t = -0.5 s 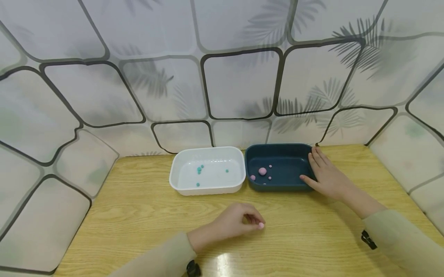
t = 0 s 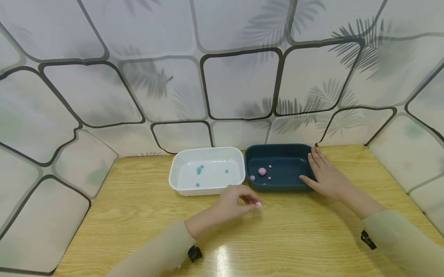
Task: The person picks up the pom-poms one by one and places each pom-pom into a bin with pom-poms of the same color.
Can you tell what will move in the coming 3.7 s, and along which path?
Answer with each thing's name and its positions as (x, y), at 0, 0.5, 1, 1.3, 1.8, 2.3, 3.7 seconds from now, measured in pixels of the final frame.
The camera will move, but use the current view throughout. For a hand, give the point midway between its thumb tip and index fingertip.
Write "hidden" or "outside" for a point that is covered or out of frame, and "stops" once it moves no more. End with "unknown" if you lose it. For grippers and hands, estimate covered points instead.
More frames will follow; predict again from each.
small pink pom-pom: (258, 205) (255, 182) (255, 167) (256, 160) (256, 154) (256, 154) (270, 169)
left hand: (260, 204) (257, 182) (258, 168) (258, 160) (258, 154) (257, 154) unknown

